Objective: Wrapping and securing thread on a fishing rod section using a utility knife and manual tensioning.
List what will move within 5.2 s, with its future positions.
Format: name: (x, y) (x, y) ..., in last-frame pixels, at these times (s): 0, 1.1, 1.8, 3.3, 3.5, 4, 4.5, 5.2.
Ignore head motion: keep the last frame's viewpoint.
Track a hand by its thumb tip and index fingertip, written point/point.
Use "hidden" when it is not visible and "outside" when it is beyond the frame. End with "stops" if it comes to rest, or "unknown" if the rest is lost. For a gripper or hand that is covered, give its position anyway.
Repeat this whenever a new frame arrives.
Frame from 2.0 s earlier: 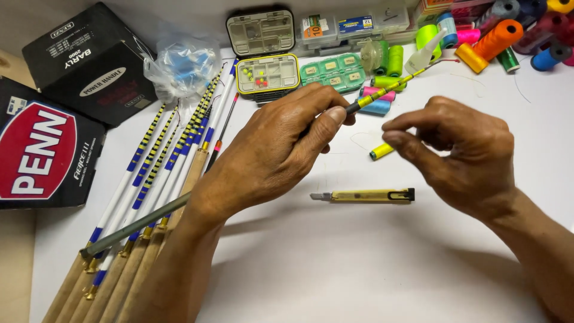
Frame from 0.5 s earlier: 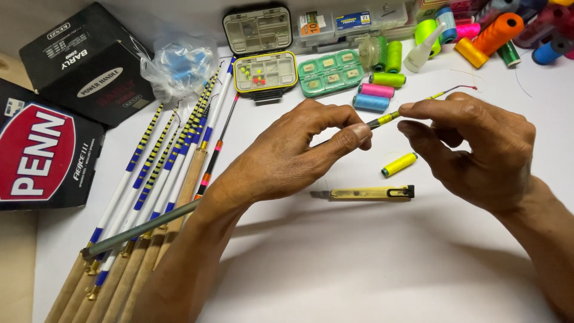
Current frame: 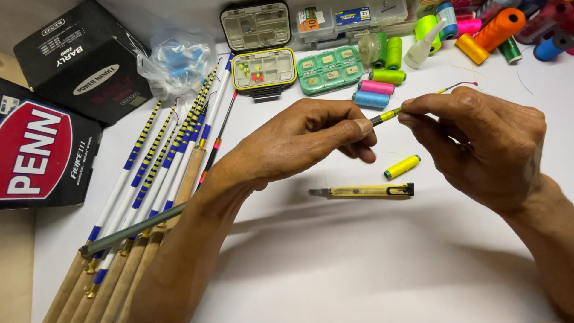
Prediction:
grey fishing rod section with yellow striped tip: (377, 120) (378, 118) (385, 118) (390, 145) (389, 146) (374, 132) (362, 110) (360, 113)
yellow thread spool: (402, 167) (402, 167) (402, 167) (406, 166) (416, 164) (433, 168) stops
left hand: (366, 125)/(372, 147) (365, 123)/(367, 157) (376, 115)/(356, 153) (383, 146)/(377, 159) (383, 147)/(376, 160) (368, 135)/(361, 143) (353, 113)/(347, 128) (349, 116)/(347, 131)
right hand: (405, 113)/(412, 109) (405, 109)/(411, 107) (397, 135)/(402, 131) (387, 112)/(385, 101) (406, 98)/(405, 85) (383, 136)/(385, 130) (384, 164)/(375, 153) (379, 162)/(369, 153)

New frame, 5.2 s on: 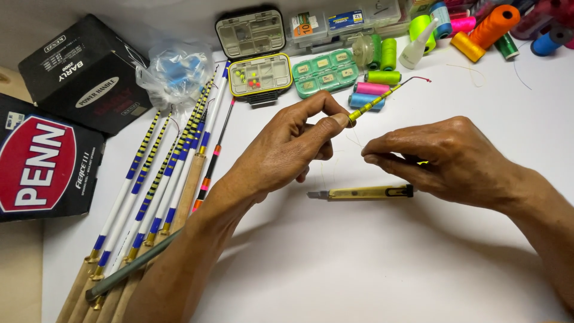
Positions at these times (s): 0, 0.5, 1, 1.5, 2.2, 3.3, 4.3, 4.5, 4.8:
grey fishing rod section with yellow striped tip: (354, 116) (369, 142) (384, 164) (385, 165) (352, 103) (345, 104) (364, 102) (361, 107) (355, 114)
yellow thread spool: (422, 163) (422, 163) (426, 170) (437, 174) (451, 205) stops
left hand: (343, 119)/(342, 134) (361, 144)/(356, 154) (376, 169)/(373, 177) (377, 170)/(370, 175) (342, 111)/(337, 114) (348, 117)/(336, 120) (352, 110)/(355, 125) (360, 117)/(348, 127) (365, 129)/(350, 122)
right hand: (377, 164)/(367, 154) (370, 145)/(360, 144) (382, 129)/(371, 123) (399, 110)/(393, 101) (392, 150)/(387, 141) (385, 138)/(382, 132) (385, 133)/(383, 127) stops

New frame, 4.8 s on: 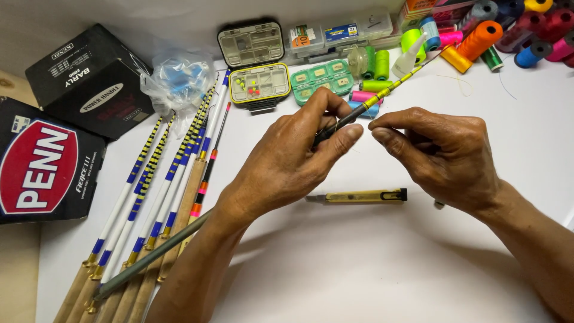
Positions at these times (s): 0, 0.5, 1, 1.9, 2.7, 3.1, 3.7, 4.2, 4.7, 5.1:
grey fishing rod section with yellow striped tip: (348, 118) (359, 109) (360, 109) (360, 110) (358, 112) (361, 111) (352, 109) (352, 106) (354, 110) (361, 110)
yellow thread spool: (439, 204) (439, 204) (439, 204) (437, 201) (424, 209) (419, 208) (414, 203) stops
left hand: (357, 131)/(344, 126) (350, 118)/(339, 138) (351, 120)/(345, 135) (349, 117)/(353, 136) (357, 122)/(344, 137) (351, 120)/(354, 137) (353, 120)/(338, 126) (351, 117)/(336, 128) (354, 122)/(339, 140) (354, 119)/(342, 131)

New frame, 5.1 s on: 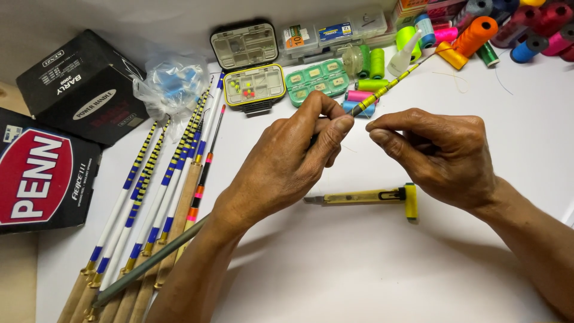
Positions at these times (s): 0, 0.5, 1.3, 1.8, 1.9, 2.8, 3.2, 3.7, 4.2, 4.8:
grey fishing rod section with yellow striped tip: (355, 111) (354, 112) (348, 118) (357, 115) (348, 120) (351, 118) (358, 116) (352, 119) (354, 116) (349, 119)
yellow thread spool: (411, 202) (411, 196) (409, 186) (401, 182) (400, 180) (400, 180) (400, 180) (400, 180) (400, 180) (406, 186)
left hand: (348, 120)/(337, 133) (348, 125)/(345, 141) (356, 132)/(343, 128) (347, 122)/(351, 143) (358, 135)/(343, 129) (353, 132)/(339, 134) (346, 123)/(352, 145) (355, 134)/(340, 135) (353, 130)/(345, 136) (354, 133)/(340, 129)

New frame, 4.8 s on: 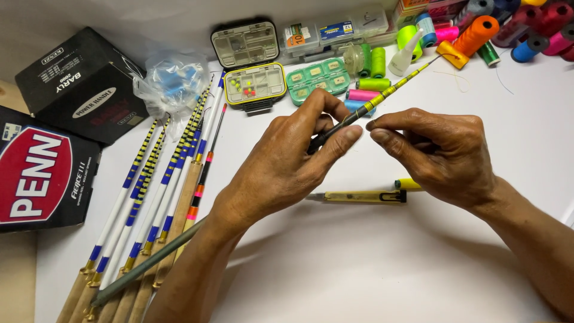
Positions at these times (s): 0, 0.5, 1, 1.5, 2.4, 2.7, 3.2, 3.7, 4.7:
grey fishing rod section with yellow striped tip: (352, 118) (357, 114) (359, 114) (358, 114) (360, 113) (360, 110) (366, 111) (366, 112) (377, 109)
left hand: (356, 132)/(342, 128) (354, 127)/(343, 141) (350, 124)/(350, 144) (356, 129)/(351, 133) (353, 124)/(373, 106) (353, 124)/(370, 104) (359, 126)/(373, 104) stops
right hand: (376, 135)/(375, 130) (377, 135)/(376, 132) (377, 133)/(377, 130) (377, 134)/(377, 130) (377, 130)/(376, 129) (388, 127)/(392, 115) (380, 124)/(381, 116) (378, 126)/(378, 118) (388, 124)/(389, 116)

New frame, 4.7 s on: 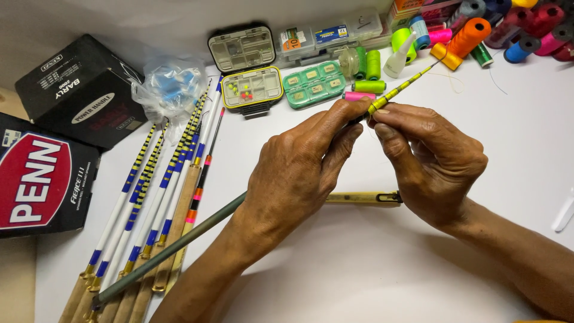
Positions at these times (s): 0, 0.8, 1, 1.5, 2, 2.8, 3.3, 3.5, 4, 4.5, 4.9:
grey fishing rod section with yellow striped tip: (370, 110) (376, 108) (378, 107) (383, 108) (385, 107) (381, 108) (351, 112) (346, 111) (353, 107) stops
left hand: (357, 131)/(367, 104) (355, 135)/(366, 105) (357, 134)/(368, 103) (352, 136)/(372, 105) (352, 137)/(374, 103) (353, 135)/(371, 106) (352, 126)/(359, 94) (348, 123)/(329, 115) (344, 119)/(335, 123) (348, 125)/(333, 123) (355, 129)/(342, 121)
right hand: (381, 125)/(382, 117) (380, 128)/(377, 122) (386, 127)/(385, 117) (392, 129)/(389, 121) (393, 127)/(390, 119) (405, 127)/(410, 114) (397, 131)/(383, 126) (395, 136)/(382, 134) (386, 129)/(376, 130) stops

